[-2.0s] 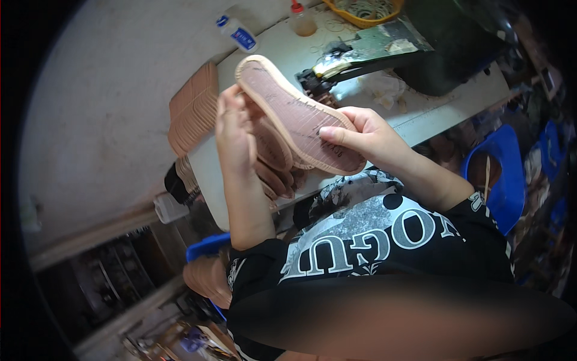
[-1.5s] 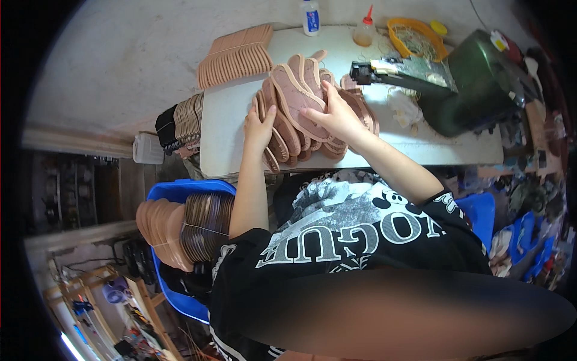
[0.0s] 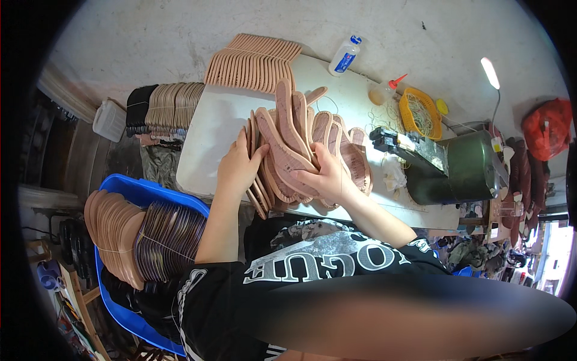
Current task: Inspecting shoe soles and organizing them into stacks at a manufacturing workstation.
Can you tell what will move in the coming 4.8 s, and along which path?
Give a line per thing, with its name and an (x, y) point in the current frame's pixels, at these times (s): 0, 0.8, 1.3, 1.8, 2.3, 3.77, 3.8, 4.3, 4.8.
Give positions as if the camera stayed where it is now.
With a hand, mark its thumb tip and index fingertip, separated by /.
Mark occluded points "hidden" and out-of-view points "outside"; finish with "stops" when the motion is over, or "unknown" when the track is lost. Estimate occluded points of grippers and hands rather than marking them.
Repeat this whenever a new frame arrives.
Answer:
stack of tan shoe soles: (263, 171) (257, 173) (249, 167) (254, 167) (256, 164) (239, 164) (239, 164) (252, 156) (256, 159)
tan-edged pink shoe sole: (286, 158) (281, 155) (268, 159) hidden hidden hidden hidden hidden hidden
tan-edged pink shoe sole: (311, 97) (311, 97) (311, 97) (311, 97) (287, 111) (283, 152) (283, 152) (280, 157) hidden
tan-edged pink shoe sole: hidden hidden hidden hidden hidden (330, 152) (330, 152) (330, 152) (315, 152)
left hand: (264, 147)/(240, 129) (256, 152)/(236, 126) (244, 150)/(224, 130) (265, 147)/(236, 119) (265, 148)/(236, 115) (249, 155)/(234, 114) (249, 155)/(234, 114) (265, 158)/(230, 109) (268, 150)/(235, 110)
right hand: (297, 172)/(308, 151) (287, 165)/(294, 139) (275, 181)/(286, 133) (265, 166)/(281, 153) (285, 114)/(287, 123) (274, 161)/(267, 149) (274, 162)/(269, 149) (271, 189)/(278, 173) (295, 169)/(305, 156)

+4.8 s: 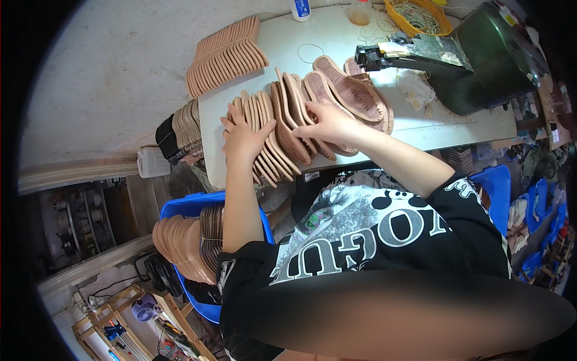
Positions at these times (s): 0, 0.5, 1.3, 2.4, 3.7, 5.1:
tan-edged pink shoe sole: (302, 110) (294, 108) (292, 106) (291, 108) (296, 126) hidden
tan-edged pink shoe sole: (350, 90) (350, 90) (350, 90) (350, 90) (350, 90) (331, 104)
left hand: (274, 125)/(228, 107) (279, 125)/(228, 108) (270, 118)/(233, 105) (265, 145)/(230, 113) (298, 103)/(263, 83) (312, 135)/(305, 125)
right hand: (299, 133)/(310, 114) (299, 135)/(301, 105) (310, 122)/(303, 103) (306, 115)/(307, 105) (291, 150)/(296, 118) (346, 132)/(335, 100)

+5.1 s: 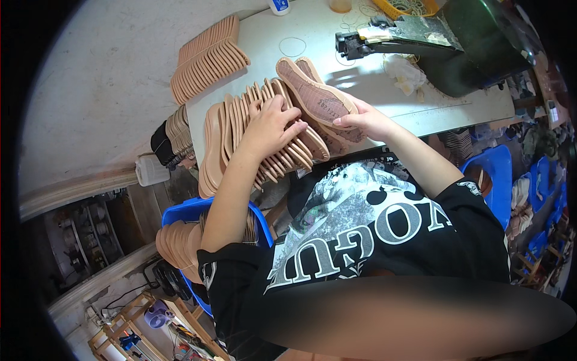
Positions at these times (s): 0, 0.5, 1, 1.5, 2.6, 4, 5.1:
stack of tan shoe soles: (261, 137) (263, 136) (264, 135) (265, 139) (262, 126) (279, 128) (276, 120)
tan-edged pink shoe sole: (318, 96) (302, 107) hidden hidden hidden hidden hidden
left hand: (303, 128)/(295, 118) (290, 132)/(282, 119) (225, 124)/(210, 114) (223, 139)/(223, 148) (244, 170)/(220, 145) (262, 159)/(235, 141) (239, 114)/(220, 111)
right hand: (338, 123)/(324, 90) (307, 127)/(313, 90) (299, 131)/(315, 85) (291, 114)/(308, 101) (304, 122)/(294, 96) (311, 143)/(309, 89) (294, 114)/(328, 110)

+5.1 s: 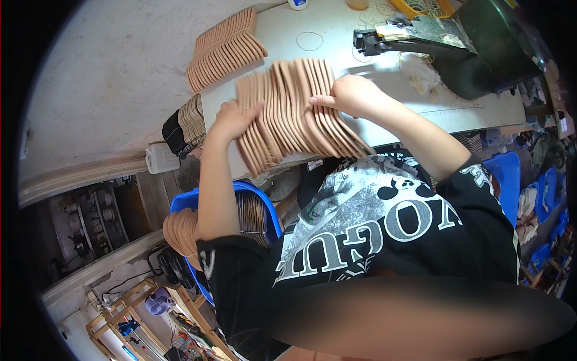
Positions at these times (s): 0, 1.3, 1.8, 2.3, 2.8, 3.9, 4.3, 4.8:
stack of tan shoe soles: (293, 110) (277, 105) (280, 112) (303, 124) stops
left hand: (257, 102)/(238, 99) (252, 147)/(218, 120) (262, 131)/(234, 117) (272, 120)/(246, 115) (272, 120)/(247, 115) (274, 122)/(249, 116) (275, 119)/(250, 113) (276, 117)/(250, 114)
right hand: (312, 105)/(345, 104) (319, 116)/(325, 74) (310, 108)/(331, 97) (334, 100)/(342, 110) (335, 108)/(328, 98) (329, 122)/(320, 111) (317, 127)/(318, 104) (318, 126)/(305, 108)

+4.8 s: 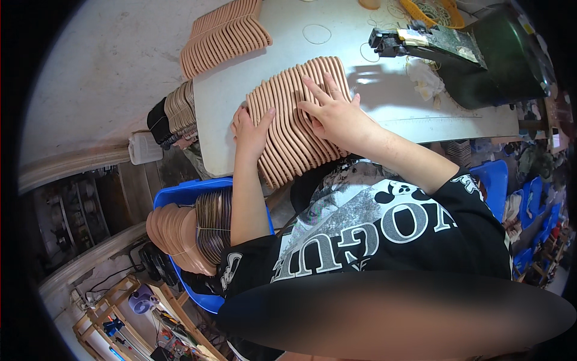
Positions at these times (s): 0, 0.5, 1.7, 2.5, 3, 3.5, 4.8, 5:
stack of tan shoe soles: (302, 119) (306, 119) (314, 119) (315, 118) (317, 117) (306, 121) (314, 120) (317, 119)
left hand: (273, 111)/(243, 106) (272, 108)/(245, 107) (246, 106)/(254, 102) (236, 109)/(251, 104) (235, 109)/(246, 108) (258, 128)/(250, 115) (251, 141)/(246, 123) (253, 139)/(249, 121)
right hand: (319, 124)/(307, 103) (308, 132)/(305, 109) (285, 126)/(285, 108) (282, 127)/(273, 111) (284, 131)/(267, 118) (350, 124)/(359, 90) (266, 163)/(270, 145) (265, 164)/(270, 148)

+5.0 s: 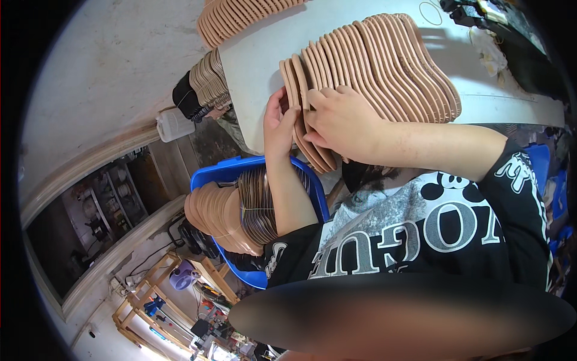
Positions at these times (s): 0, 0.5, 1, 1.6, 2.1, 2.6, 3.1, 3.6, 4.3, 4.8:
stack of tan shoe soles: (368, 83) (369, 80) (353, 78) (424, 71) stops
tan-edged pink shoe sole: (305, 113) (304, 103) (346, 101) (445, 54) (457, 48) (456, 46) (448, 57) (426, 37) (425, 37) (453, 47)
left hand: (297, 108)/(289, 88) (289, 102)/(283, 86) (288, 94)/(280, 89) (467, 70)/(455, 50) (481, 71)/(465, 60) (477, 66)/(463, 45) (467, 61)/(450, 34) (451, 50)/(431, 23) (436, 28)/(433, 34) (445, 9)/(433, 1)
right hand: (314, 138)/(319, 119) (305, 122)/(317, 113) (389, 116)/(388, 104) (476, 96)/(482, 86) (482, 93)/(484, 85) (483, 70)/(488, 66) (482, 64)/(482, 64) (459, 56)/(456, 37) (451, 52)/(454, 44) (484, 75)/(478, 52)

